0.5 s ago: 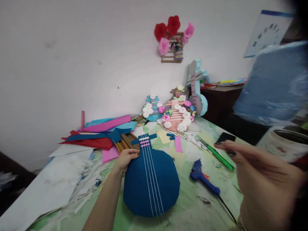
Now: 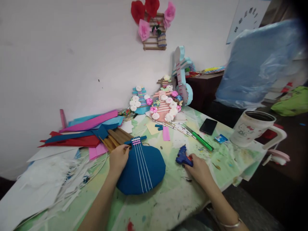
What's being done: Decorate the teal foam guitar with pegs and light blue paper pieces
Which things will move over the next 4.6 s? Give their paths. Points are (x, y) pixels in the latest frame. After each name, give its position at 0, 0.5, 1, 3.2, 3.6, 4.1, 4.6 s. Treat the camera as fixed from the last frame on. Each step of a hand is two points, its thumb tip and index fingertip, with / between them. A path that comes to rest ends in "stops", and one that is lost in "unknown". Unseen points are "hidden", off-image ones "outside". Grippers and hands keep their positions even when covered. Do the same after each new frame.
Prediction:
blue hot glue gun: (183, 157) (181, 166) (170, 171) (181, 160) (183, 159) (184, 163) (155, 140)
small teal foam peg: (158, 126) (158, 126) (158, 126) (161, 126) (152, 116) (125, 151) (122, 154)
left hand: (131, 148)/(132, 147) (166, 171)/(168, 169) (166, 181)/(166, 180) (163, 122)/(163, 119) (152, 116)/(153, 117) (119, 152)/(124, 147) (114, 156)/(116, 148)
right hand: (186, 164)/(188, 160) (183, 177)/(185, 166) (180, 181)/(174, 171) (191, 170)/(185, 160) (190, 168)/(186, 160) (182, 177)/(183, 165) (150, 156)/(150, 146)

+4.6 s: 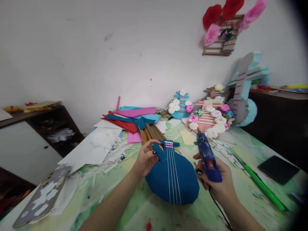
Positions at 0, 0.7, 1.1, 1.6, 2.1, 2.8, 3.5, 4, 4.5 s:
blue hot glue gun: (207, 156) (192, 167) (192, 168) (191, 167) (191, 168) (189, 164) (188, 165) stops
small teal foam peg: (159, 152) (160, 156) (159, 157) (159, 158) (157, 157) (153, 152) stops
left hand: (158, 152)/(159, 144) (156, 155)/(154, 154) (156, 155)/(154, 155) (156, 155)/(155, 156) (155, 154)/(154, 155) (152, 152)/(150, 155) stops
right hand: (196, 171)/(195, 159) (191, 174)/(180, 178) (190, 176)/(182, 180) (188, 176)/(184, 181) (187, 177)/(189, 186) (187, 170)/(187, 162) (186, 171)/(192, 163) (186, 168)/(189, 163) (185, 171)/(190, 165)

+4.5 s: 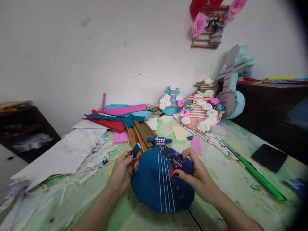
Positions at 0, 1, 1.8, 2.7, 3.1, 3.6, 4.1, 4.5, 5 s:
blue hot glue gun: (179, 163) (176, 164) (176, 163) (182, 167) (182, 167) (185, 156) (173, 184) (164, 199) (163, 202)
small teal foam peg: (136, 150) (144, 153) (145, 154) (145, 155) (145, 155) (137, 157) (142, 187) (144, 203) (144, 208)
left hand: (138, 152)/(135, 155) (142, 153)/(142, 154) (143, 154)/(142, 155) (144, 154)/(142, 155) (143, 154)/(142, 155) (138, 152)/(137, 155) (150, 172)/(158, 166) (154, 187)/(163, 180) (155, 189)/(163, 182)
right hand: (177, 171)/(184, 162) (178, 172)/(183, 165) (180, 169)/(182, 163) (178, 171)/(193, 173) (181, 169)/(189, 171) (187, 153)/(191, 150) (180, 182)/(173, 174) (172, 200)/(167, 188) (174, 203)/(167, 188)

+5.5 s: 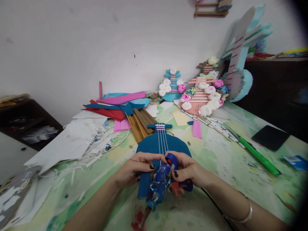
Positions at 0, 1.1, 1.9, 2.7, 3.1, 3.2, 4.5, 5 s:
blue hot glue gun: (163, 178) (179, 143) (180, 142) (180, 147) (180, 144) (182, 143) (185, 149) (181, 150)
small teal foam peg: (144, 185) (147, 150) (147, 150) (142, 145) (141, 144) (141, 144) (141, 145) (144, 146)
left hand: (156, 170)/(165, 164) (147, 143)/(147, 147) (148, 141)/(148, 147) (143, 140)/(142, 146) (142, 141)/(141, 145) (142, 141)/(141, 145) (141, 140)/(139, 143) (143, 140)/(142, 144)
right hand: (171, 178)/(167, 166) (183, 145)/(186, 142) (183, 144)/(187, 143) (179, 153)/(188, 144) (185, 146)/(190, 142) (184, 145)/(192, 141) (185, 149)/(197, 151) (184, 151)/(192, 152)

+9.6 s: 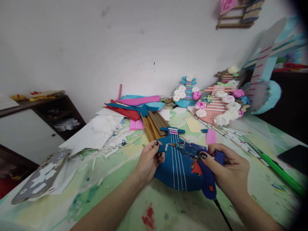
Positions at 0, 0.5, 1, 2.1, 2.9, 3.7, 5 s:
right hand: (202, 153)/(209, 155) (200, 153)/(207, 155) (199, 156)/(205, 158) (200, 153)/(208, 156) (200, 155)/(206, 157) (201, 154)/(206, 155) (203, 150)/(213, 144)

